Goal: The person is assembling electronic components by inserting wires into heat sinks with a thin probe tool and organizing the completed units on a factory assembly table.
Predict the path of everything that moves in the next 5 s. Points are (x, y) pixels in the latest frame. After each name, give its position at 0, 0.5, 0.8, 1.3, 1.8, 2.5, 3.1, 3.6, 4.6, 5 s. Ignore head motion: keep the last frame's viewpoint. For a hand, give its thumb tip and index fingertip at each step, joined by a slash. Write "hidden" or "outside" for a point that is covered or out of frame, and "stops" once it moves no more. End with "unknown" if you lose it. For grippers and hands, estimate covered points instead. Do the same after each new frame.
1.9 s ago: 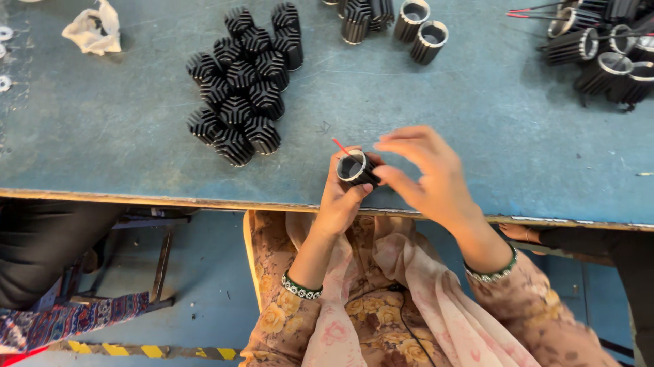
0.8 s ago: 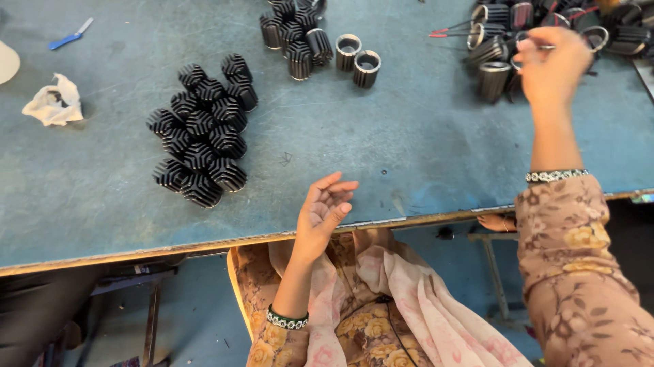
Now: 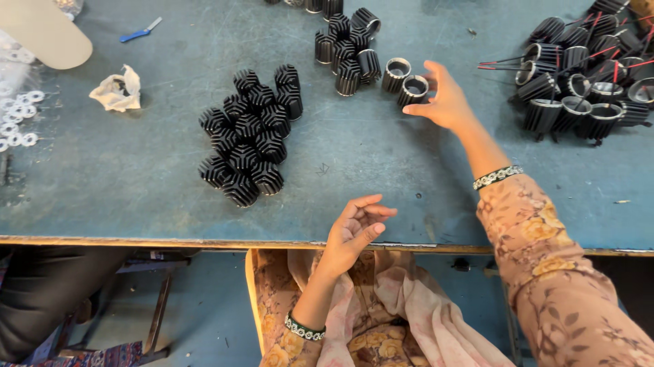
black finned heat sink: (413, 93) (397, 175) (401, 188) (397, 190) (399, 185) stops
left hand: (380, 228)/(380, 199) (383, 200)/(375, 188) (400, 195)/(396, 189) (397, 194)/(392, 191) (364, 197)/(365, 195) (357, 199)/(356, 193) (356, 203)/(353, 180) (365, 214)/(356, 184) (349, 200)/(344, 186) (353, 201)/(347, 188)
right hand: (407, 108)/(426, 63) (394, 188)/(401, 156) (397, 197)/(409, 172) (395, 198)/(406, 175) (390, 198)/(406, 173) (389, 198)/(406, 173) (376, 217)/(385, 188) (379, 220)/(378, 203) (478, 285)/(487, 280) (447, 234)/(449, 227)

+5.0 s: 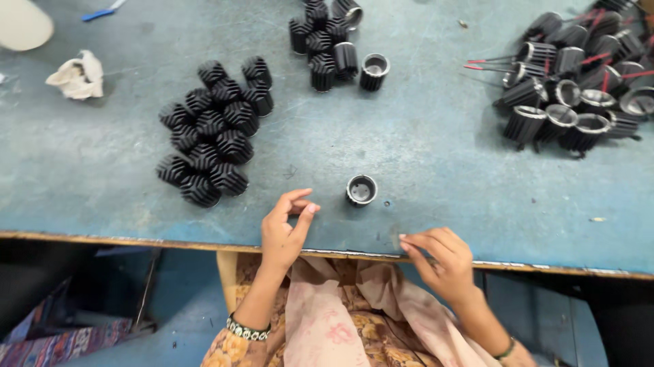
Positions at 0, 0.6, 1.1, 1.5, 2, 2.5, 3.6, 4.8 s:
black finned heat sink: (323, 72) (323, 72) (323, 72) (323, 72) (316, 72) (321, 114) stops
black finned heat sink: (300, 36) (300, 36) (300, 36) (300, 36) (285, 43) (266, 110) stops
black finned heat sink: (316, 14) (316, 14) (316, 14) (316, 14) (299, 29) (277, 84) stops
black finned heat sink: (319, 46) (319, 46) (319, 46) (319, 46) (305, 53) (302, 96) stops
black finned heat sink: hidden outside outside outside outside outside outside (216, 57)
black finned heat sink: hidden outside outside outside outside outside outside (245, 70)
left hand: (313, 206)/(308, 192) (161, 185)/(133, 173) (172, 182)/(147, 169) (174, 185)/(152, 173) (175, 183)/(142, 171) (174, 184)/(145, 172) stops
right hand: (404, 244)/(406, 238) (372, 43)/(390, 32) (348, 12)/outside outside (283, 40)/(294, 28) (318, 25)/(319, 2) outside (219, 44)/(222, 33)

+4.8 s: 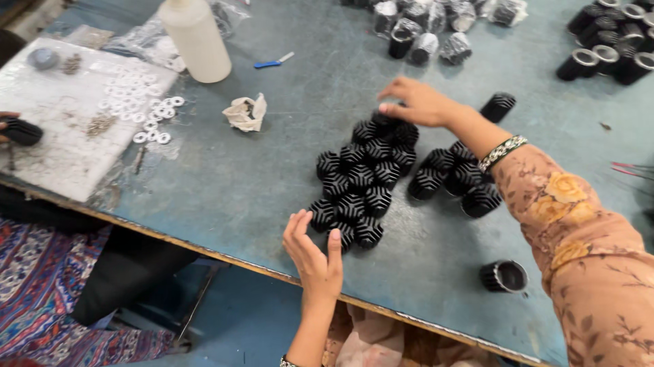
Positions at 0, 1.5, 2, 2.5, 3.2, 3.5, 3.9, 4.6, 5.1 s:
black finned heat sink: (504, 276) (504, 276) (504, 276) (504, 276) (504, 276) (504, 276) (512, 261) (440, 226) (430, 221)
black finned heat sink: (406, 134) (416, 109) (416, 109) (416, 109) (416, 109) (416, 109) (416, 109) (416, 109) hidden
black finned heat sink: (402, 42) (476, 80) (552, 36) hidden hidden hidden hidden hidden hidden
black wire with red tip: hidden hidden hidden outside outside outside (561, 264) (504, 277) (490, 277)
pair of black wires with red tips: hidden hidden hidden outside outside outside (570, 264) (585, 282) (585, 282)
right hand: (387, 107)/(386, 97) (473, 96)/(465, 74) (521, 75)/(520, 57) outside outside outside (593, 286)/(599, 281) (529, 316)/(529, 309) (511, 315)/(514, 309)

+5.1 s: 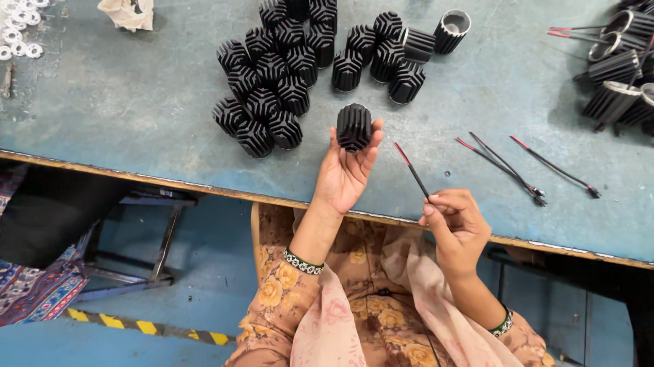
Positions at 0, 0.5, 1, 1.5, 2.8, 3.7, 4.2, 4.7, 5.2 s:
black finned heat sink: (354, 127) (357, 126) (353, 133) (353, 144) (360, 151) (370, 156) (373, 161) stops
black wire with red tip: (416, 176) (412, 183) (405, 184) (397, 191) (403, 190) (404, 193) (400, 192) (393, 189) (378, 190)
left hand: (330, 129)/(366, 119) (336, 131)/(364, 115) (335, 141)/(360, 113) (338, 157)/(357, 114) (353, 164)/(364, 118) (367, 175)/(372, 122) (370, 180)/(377, 133) (370, 187)/(373, 139) (362, 174)/(377, 142)
right hand: (428, 208)/(431, 201) (422, 200)/(423, 189) (423, 206)/(425, 197) (418, 213)/(420, 205) (422, 203)/(426, 200) (412, 197)/(423, 192) (408, 195)/(412, 188) (407, 195)/(414, 194) (388, 197)/(392, 191)

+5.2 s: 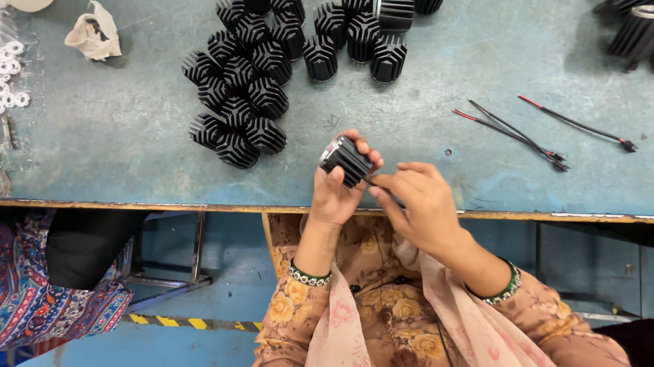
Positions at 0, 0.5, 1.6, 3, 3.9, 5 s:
black finned heat sink: (345, 161) (342, 158) (397, 170) hidden hidden hidden
black finned heat sink: (387, 59) (387, 59) (387, 59) (387, 59) (387, 68) (402, 159)
black wire with red tip: (369, 180) (368, 173) (413, 164) hidden hidden hidden
black wire with red tip: (576, 124) (576, 124) (576, 124) (576, 124) (552, 138) (570, 206)
left hand: (339, 172)/(356, 132) (340, 164)/(348, 132) (427, 184)/(379, 115) (400, 162)/(377, 123) (399, 80)/(371, 54) (407, 185)/(402, 144)
right hand: (375, 190)/(378, 182) (382, 196)/(373, 179) (423, 171)/(422, 156) outside (580, 153)/(580, 148) (622, 227)/outside

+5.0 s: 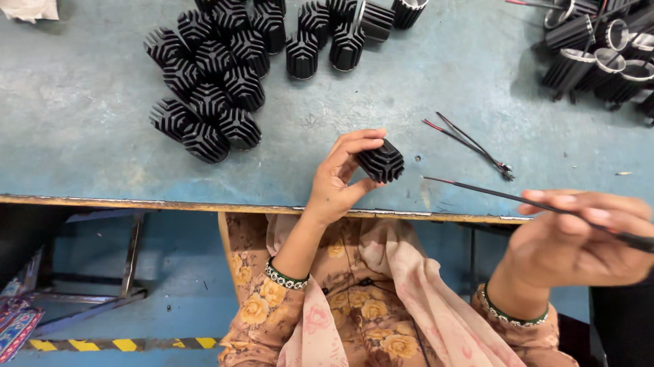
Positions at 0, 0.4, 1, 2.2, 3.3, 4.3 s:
black finned heat sink: (380, 160) (380, 162) (384, 162) (384, 167) (380, 167) (391, 150)
black wire with red tip: (531, 203) (483, 203) (473, 194) (439, 178) (425, 172) (399, 121)
left hand: (382, 187)/(380, 146) (383, 187)/(382, 146) (384, 188)/(382, 145) (385, 191)/(383, 148) (386, 193)/(384, 150) (383, 173)/(369, 121)
right hand: (573, 219)/(592, 211) (499, 214)/(528, 212) (479, 193)/(505, 195) (439, 170)/(456, 168) (436, 167)/(454, 167) (394, 181)/(396, 171)

